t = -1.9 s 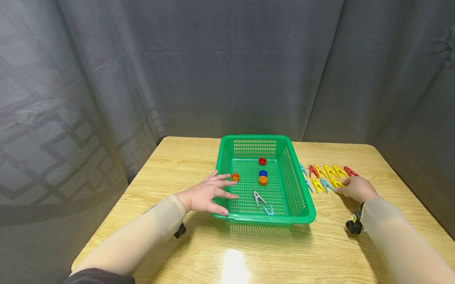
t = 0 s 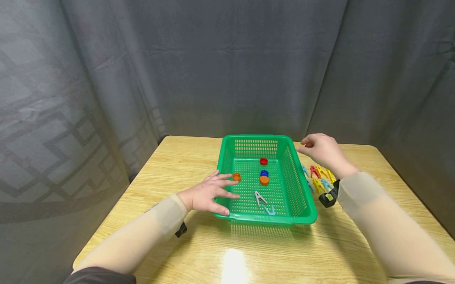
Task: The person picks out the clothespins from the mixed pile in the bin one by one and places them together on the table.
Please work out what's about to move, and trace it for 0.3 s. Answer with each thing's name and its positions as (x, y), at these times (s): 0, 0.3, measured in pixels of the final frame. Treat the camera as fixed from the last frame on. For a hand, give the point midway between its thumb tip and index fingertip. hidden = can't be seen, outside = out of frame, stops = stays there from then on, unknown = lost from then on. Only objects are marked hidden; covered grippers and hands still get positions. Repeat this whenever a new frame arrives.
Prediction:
right hand: (304, 148) (281, 153)

